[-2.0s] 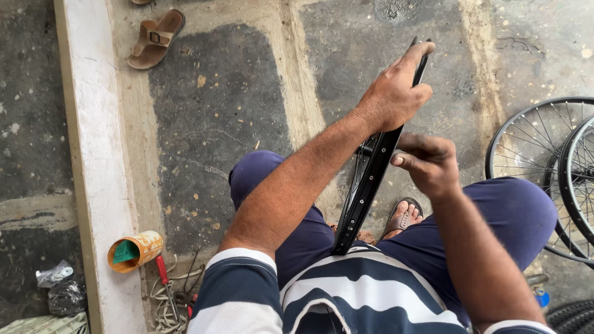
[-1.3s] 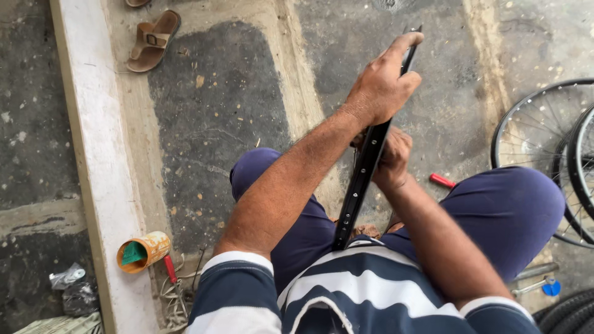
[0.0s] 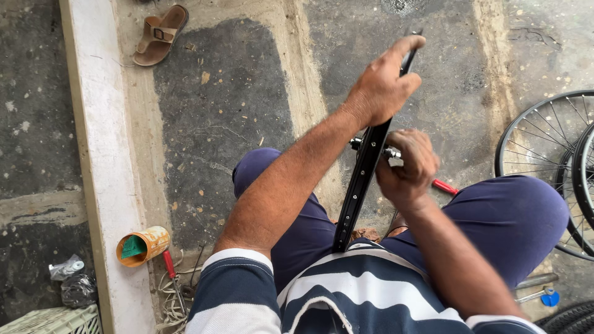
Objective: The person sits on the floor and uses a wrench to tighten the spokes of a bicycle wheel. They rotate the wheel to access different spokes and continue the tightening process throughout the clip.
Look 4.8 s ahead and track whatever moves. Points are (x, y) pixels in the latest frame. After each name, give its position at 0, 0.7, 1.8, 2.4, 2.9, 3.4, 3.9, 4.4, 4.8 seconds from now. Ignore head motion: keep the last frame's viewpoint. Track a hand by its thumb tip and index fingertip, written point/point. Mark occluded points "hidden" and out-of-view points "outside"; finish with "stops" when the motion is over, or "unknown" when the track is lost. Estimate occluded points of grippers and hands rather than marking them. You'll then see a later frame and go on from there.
black spoked bicycle wheel: (374, 148) (371, 146) (369, 145) (372, 146) (372, 123) (374, 132) (371, 137) (372, 143) (377, 139)
small silver spoke wrench: (395, 158) hidden (388, 148) (385, 150) (399, 99) (391, 127) (383, 152) (386, 154) (388, 155)
left hand: (408, 81)/(413, 44) (404, 80)/(413, 42) (399, 82)/(405, 46) (407, 79)/(414, 42) (364, 194)/(347, 137) (414, 69)/(393, 27) (408, 62)/(395, 19) (407, 74)/(408, 24) (412, 73)/(410, 24)
right hand: (378, 142)/(383, 134) (370, 159)/(356, 137) (370, 146)/(375, 134) (366, 137)/(383, 141) (404, 113)/(404, 103) (382, 137)/(366, 122) (357, 140)/(372, 140) (360, 162)/(351, 148) (367, 139)/(380, 142)

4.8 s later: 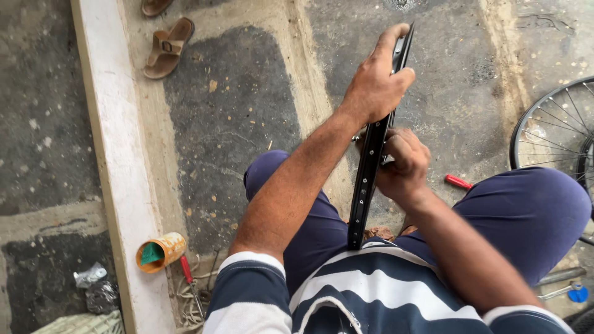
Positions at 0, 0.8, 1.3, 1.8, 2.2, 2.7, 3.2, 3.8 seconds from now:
left hand: (404, 75)/(398, 27) (412, 79)/(410, 30) (401, 78)/(398, 35) (409, 72)/(406, 24) (410, 78)/(408, 32) (413, 74)/(412, 29) (408, 74)/(410, 30) (405, 74)/(398, 31)
right hand: (364, 144)/(378, 147) (363, 167)/(363, 149) (365, 160)/(370, 142) (384, 162)/(375, 139) (363, 159)/(375, 147) (357, 155)/(359, 141) (370, 169)/(364, 140) (375, 157)/(377, 141)

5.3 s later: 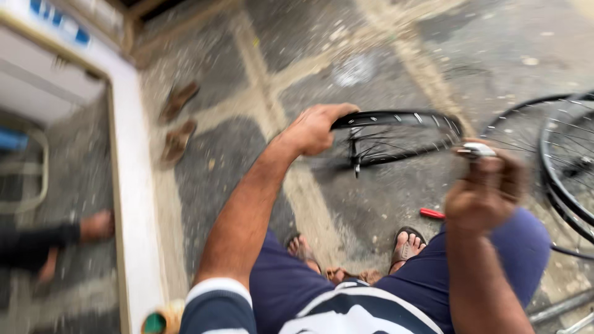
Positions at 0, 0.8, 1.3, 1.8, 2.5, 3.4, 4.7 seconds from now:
black spoked bicycle wheel: (371, 145) (375, 186) (379, 186) (369, 214) (366, 216) (364, 216) (355, 204)
small silver spoke wrench: (477, 150) (426, 160) (382, 174) (359, 203) (357, 211) (354, 213) hidden
left hand: (335, 139)/(355, 110) (359, 199)/(363, 173) (368, 231)/(348, 198) (377, 154)/(367, 125) (373, 160)/(366, 131) (373, 156)/(366, 127) (374, 151)/(368, 119)
right hand: (488, 164)/(484, 160) (437, 165)/(437, 160) (387, 175)/(382, 169) (358, 210)/(358, 201) (365, 214)/(366, 212) (347, 217)/(346, 204) (347, 207)/(343, 201)

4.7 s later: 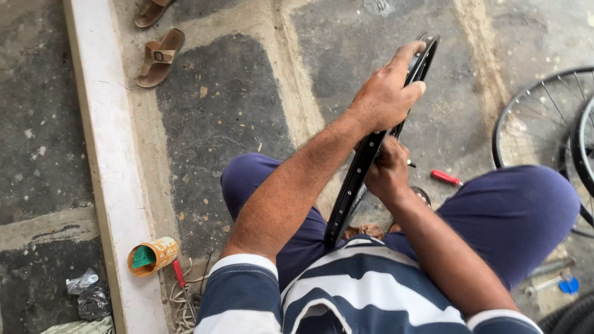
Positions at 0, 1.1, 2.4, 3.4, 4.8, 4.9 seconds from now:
left hand: (414, 88)/(414, 46) (421, 83)/(405, 39) (372, 208)/(347, 150) (380, 193)/(349, 135) (382, 196)/(355, 139) (381, 197)/(354, 140)
right hand: (364, 151)/(362, 144) (375, 157)/(380, 143) (377, 161)/(378, 144) (380, 161)/(369, 140) (367, 157)/(377, 151) (368, 157)/(377, 151)

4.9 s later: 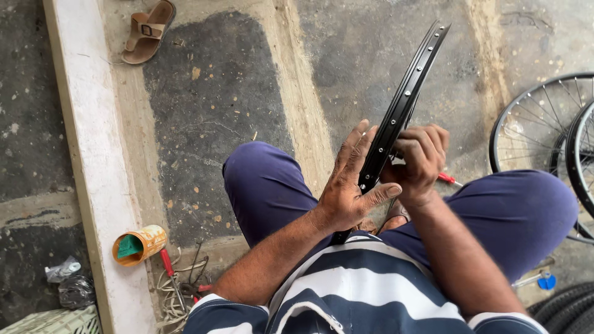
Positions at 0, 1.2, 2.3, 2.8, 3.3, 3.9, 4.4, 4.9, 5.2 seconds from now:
black spoked bicycle wheel: (390, 141) (391, 140) (401, 148) (393, 127) (410, 135) (369, 136) (368, 140) (375, 153) (393, 155)
small silver spoke wrench: hidden (409, 150) (389, 159) (399, 135) hidden hidden hidden (369, 150) (385, 153)
left hand: (396, 189)/(370, 128) (397, 191)/(376, 129) (400, 186)/(374, 121) (383, 155)/(379, 89) (358, 170)/(361, 107) (366, 160)/(375, 132) (353, 149)/(361, 139) (357, 148)/(369, 151) (377, 165)/(385, 167)
right hand: (381, 147)/(392, 140) (394, 156)/(394, 143) (378, 156)/(394, 142) (404, 146)/(404, 132) (372, 128)/(368, 108) (317, 128)/(315, 109) (353, 160)/(363, 131) (397, 170)/(417, 134) (514, 208)/(547, 171)

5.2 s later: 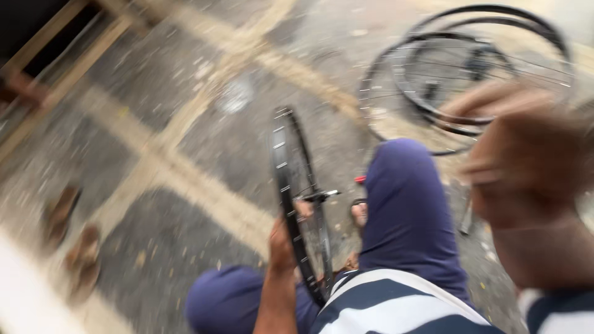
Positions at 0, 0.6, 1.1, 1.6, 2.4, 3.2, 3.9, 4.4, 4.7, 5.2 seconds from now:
black spoked bicycle wheel: (304, 199) (311, 187) (310, 189) (310, 188) (298, 190) (290, 191) (298, 197) (301, 209) (298, 204) (296, 210)
small silver spoke wrench: (300, 202) (322, 193) (321, 200) (322, 198) (315, 164) (346, 159) (371, 156) (322, 187) (290, 207) (289, 211)
left hand: (299, 215)/(307, 212) (301, 200)/(314, 188) (299, 205)/(310, 189) (295, 201)/(310, 190) (275, 190)/(255, 153) (276, 189)/(255, 154) (314, 229)/(275, 193) (284, 166)/(252, 142) (273, 138)/(264, 110) (271, 140)/(264, 116)
right hand: (381, 187)/(372, 156) (298, 200)/(302, 184) (302, 204)/(299, 189) (298, 200)/(306, 188) (322, 174)/(323, 163) outside (335, 163)/(336, 150) (288, 202)/(280, 199) (286, 223)/(278, 207) (287, 218)/(277, 208)

